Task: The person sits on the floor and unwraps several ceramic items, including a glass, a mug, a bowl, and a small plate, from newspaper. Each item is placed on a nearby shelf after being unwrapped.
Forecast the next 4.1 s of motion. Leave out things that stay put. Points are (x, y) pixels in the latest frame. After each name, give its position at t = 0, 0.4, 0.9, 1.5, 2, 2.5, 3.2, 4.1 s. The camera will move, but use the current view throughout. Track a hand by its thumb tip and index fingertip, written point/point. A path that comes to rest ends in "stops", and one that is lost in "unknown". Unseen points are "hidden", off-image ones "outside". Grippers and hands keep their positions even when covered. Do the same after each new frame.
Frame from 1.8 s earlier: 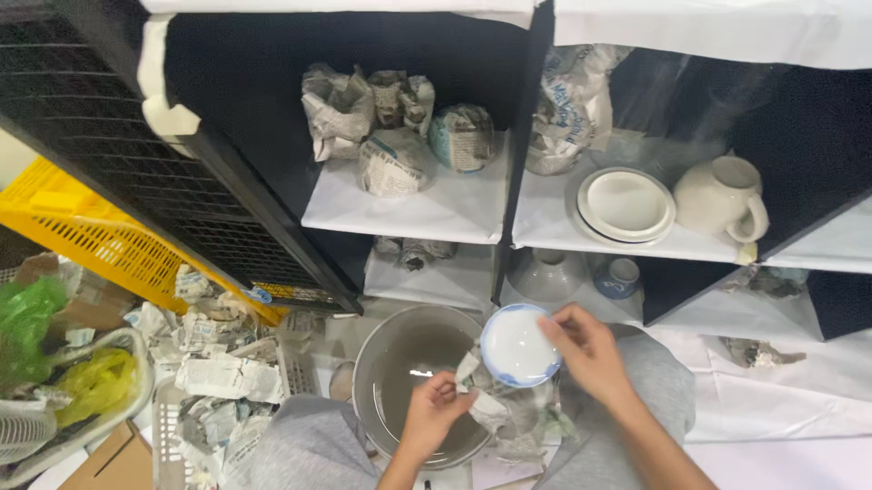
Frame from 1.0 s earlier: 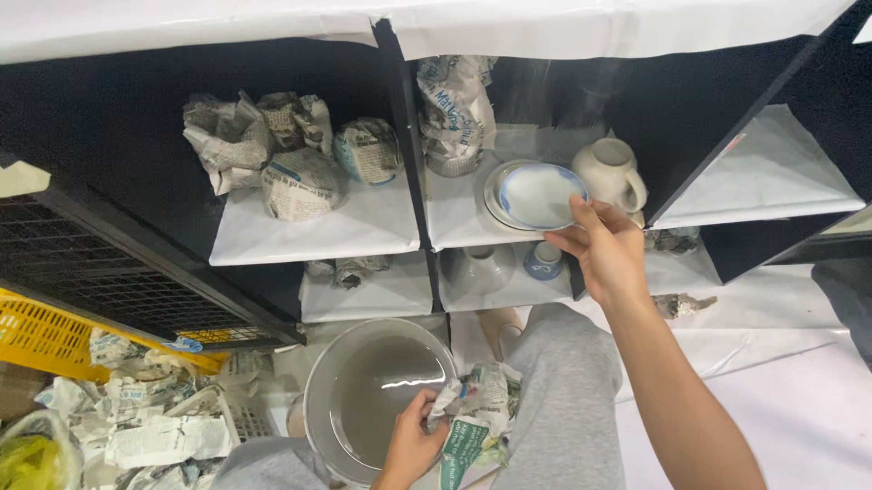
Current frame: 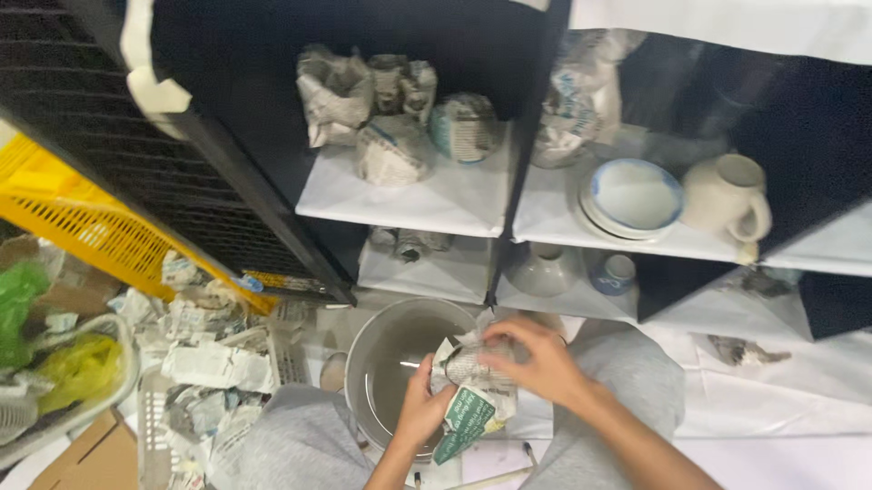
newspaper sheet with green print: (473, 388) (436, 372) (440, 343) (431, 339) (440, 349) (445, 363) (447, 392) (444, 373)
left hand: (455, 384)/(449, 356) (423, 375)/(405, 341) (392, 356)/(394, 337) (373, 348)/(374, 322) (428, 364)/(419, 333) (427, 370)/(423, 341) (413, 372)/(424, 372) (449, 397)/(434, 338)
right hand: (488, 359)/(491, 332) (450, 377)/(473, 308) (482, 328)/(477, 317) (493, 339)/(479, 316) (475, 355)/(472, 323) (473, 364)/(468, 328) (500, 367)/(482, 366) (467, 360)/(464, 312)

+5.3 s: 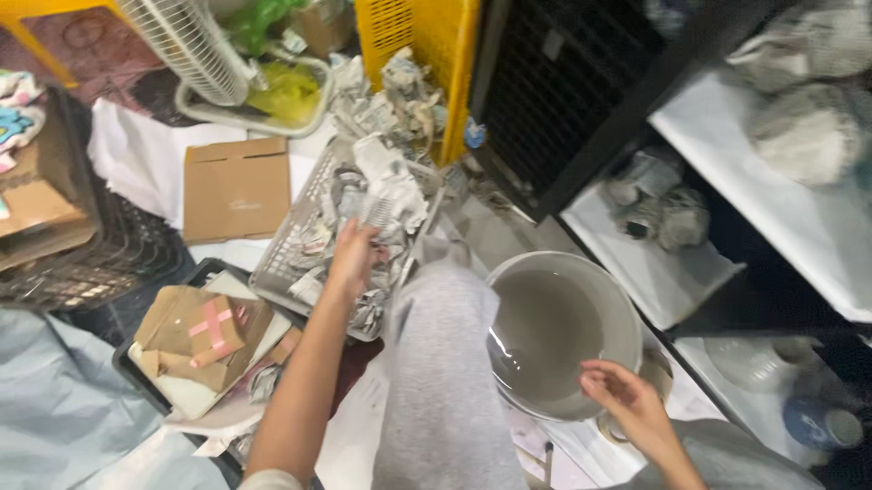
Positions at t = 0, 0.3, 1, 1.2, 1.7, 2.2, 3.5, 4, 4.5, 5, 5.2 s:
newspaper sheet with green print: (368, 218) (324, 237) (327, 227) stops
newspaper wrapping with blue lettering: hidden hidden hidden hidden hidden hidden (644, 303) (631, 319) (647, 312) (641, 322) (640, 322)
left hand: (376, 228)/(371, 211) (326, 244)/(308, 241) (346, 227)/(345, 229) (441, 212)/(438, 233) (637, 292)/(640, 291) (613, 287)/(617, 283) (632, 274)/(644, 276) (631, 308)/(631, 288) (642, 312)/(649, 290) (646, 343)/(663, 320) (647, 338)/(656, 323)
right hand: (589, 386)/(581, 367) (565, 381)/(556, 367) (550, 358)/(539, 352) (564, 346)/(562, 346) (712, 286)/(735, 273) (630, 260)/(686, 249) (630, 327)/(660, 279) (645, 327)/(653, 301) (659, 317)/(655, 298) (665, 318)/(644, 308) (667, 321)/(646, 309)

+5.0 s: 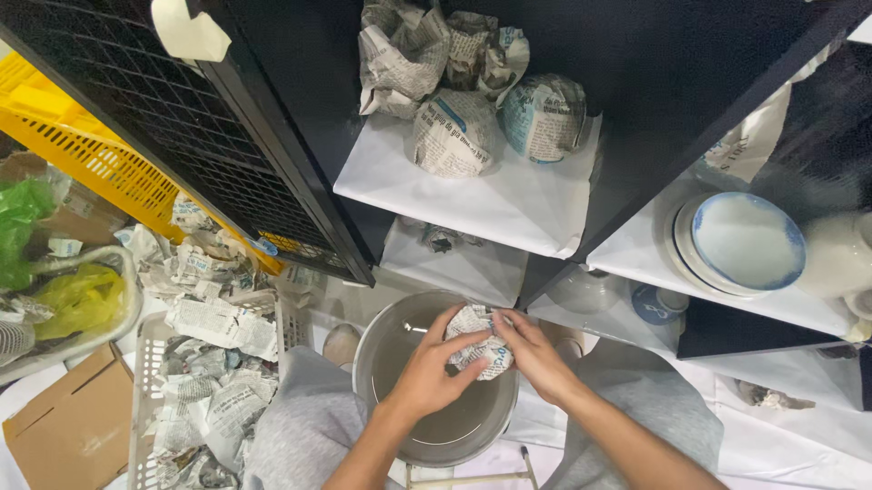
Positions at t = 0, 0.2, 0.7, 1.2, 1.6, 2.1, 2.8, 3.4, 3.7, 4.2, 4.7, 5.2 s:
newspaper wrapping with blue lettering: (480, 340) (479, 342) (482, 326) (458, 329) (464, 310) (455, 314) (422, 314) (460, 333) (464, 325) (487, 371) (513, 392) (506, 393)
small white plate: hidden hidden hidden hidden hidden hidden (445, 336) (469, 362) (474, 351) (538, 336) (726, 330) (803, 235)
left hand: (484, 365)/(486, 335) (483, 360)/(483, 341) (430, 317)/(430, 306) (389, 307)/(401, 291) (453, 324)/(474, 321) (451, 323)/(470, 325) (419, 315)/(430, 310) (464, 345)/(461, 331) (456, 339)/(458, 320) (478, 369)/(483, 363) (505, 413)/(510, 405) (496, 415)/(502, 404)
right hand: (500, 320)/(487, 316) (502, 322)/(487, 317) (500, 322)/(500, 303) (490, 334)/(484, 315) (493, 329)/(494, 313) (473, 362)/(476, 336) (487, 410)/(499, 386) (482, 355)/(489, 352) (489, 344)/(495, 346) (561, 324)/(552, 322) (743, 363)/(739, 346) (751, 279)/(765, 267)

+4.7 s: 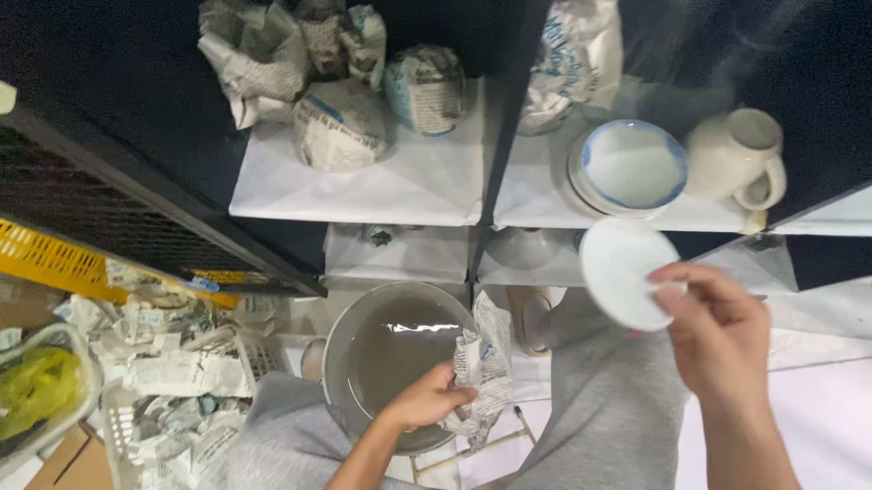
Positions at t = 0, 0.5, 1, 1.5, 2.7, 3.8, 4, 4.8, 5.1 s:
newspaper wrapping with blue lettering: (481, 370) (476, 372) (475, 374) (469, 367) (424, 310) (425, 334) (423, 328) (451, 363) (457, 379)
small white plate: (632, 272) (678, 165) (649, 159) (645, 175) stops
left hand: (475, 393)/(481, 383) (469, 397)/(474, 384) (469, 398)/(475, 381) (464, 396)/(467, 377) (387, 327)/(370, 295) (358, 329)/(362, 314) (382, 345)/(375, 314) (381, 419)/(396, 335) (442, 407)/(463, 382)
right hand: (668, 297)/(662, 281) (658, 215)/(669, 199) (624, 208)/(633, 197) (642, 214)/(668, 183) (450, 287)/(446, 282) (467, 298)/(465, 287) (461, 297)/(461, 281) (477, 331)/(466, 307) (465, 351)/(450, 317)

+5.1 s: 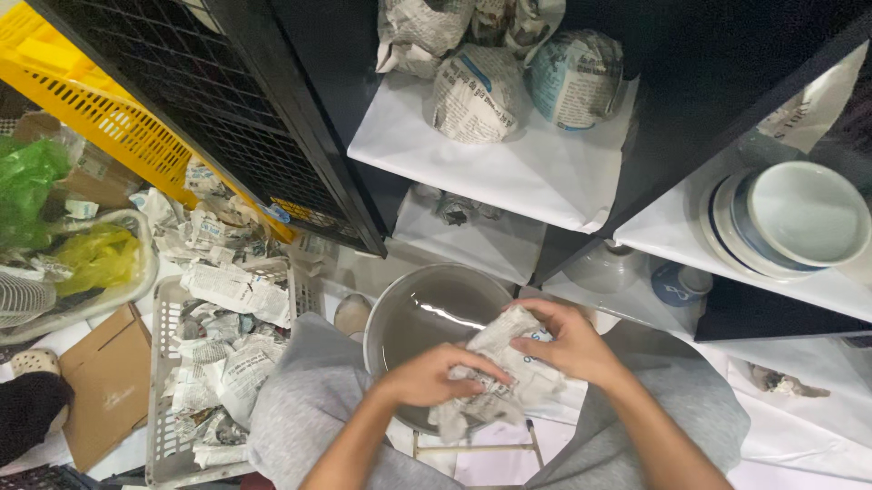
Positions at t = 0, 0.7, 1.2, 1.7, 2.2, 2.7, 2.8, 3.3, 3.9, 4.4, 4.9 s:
newspaper wrapping with blue lettering: (501, 372) (487, 350) (471, 334) (482, 351) (482, 396) (483, 319) (485, 321) (484, 328) (487, 329) (468, 329) (205, 378)
left hand: (482, 394)/(508, 376) (463, 338)/(478, 324) (441, 316)/(457, 314) (464, 348)/(474, 331) (474, 391)/(485, 385) (472, 356)/(474, 298) (472, 357)/(472, 297) (462, 335)/(446, 337) (468, 333)/(468, 311) (464, 348)/(475, 321) (222, 390)/(213, 396)
right hand: (514, 346)/(505, 310) (511, 356)/(507, 340) (484, 390)/(473, 351) (496, 341)/(504, 299) (492, 374)/(483, 313) (490, 345)/(495, 306) (495, 349)/(496, 300) (502, 335)/(496, 315) (511, 307)/(488, 312) (479, 335)/(472, 319) (482, 349)/(473, 334)

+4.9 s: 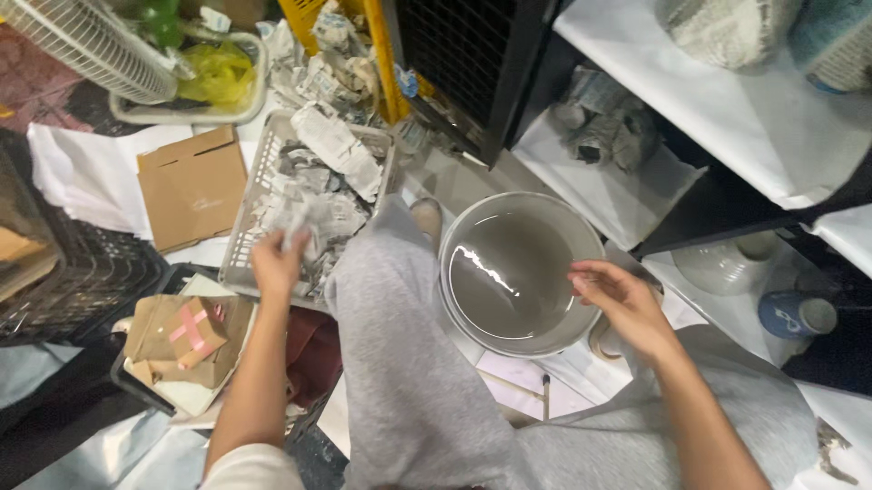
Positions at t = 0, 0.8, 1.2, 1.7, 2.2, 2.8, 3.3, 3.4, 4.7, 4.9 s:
small newspaper-wrapped bundle: (632, 142) (632, 142) (632, 142) (632, 142) (632, 142) (625, 167) (622, 177) (626, 202) (608, 243) (608, 242)
left hand: (308, 235)/(298, 238) (346, 294)/(336, 275) (356, 282)/(344, 278) (436, 205)/(434, 182) (580, 239)/(585, 217) (572, 222)/(573, 199) (586, 188)/(581, 193) (577, 186)/(593, 201) (574, 218)/(596, 210) (567, 204)/(598, 210)
right hand: (581, 283)/(571, 268) (543, 303)/(536, 286) (542, 292)/(536, 274) (571, 274)/(568, 258) (596, 232)/(612, 208) (656, 156)/(644, 155) (633, 207)/(625, 201) (641, 228)/(626, 215) (585, 276)/(587, 261) (614, 257)/(610, 250)

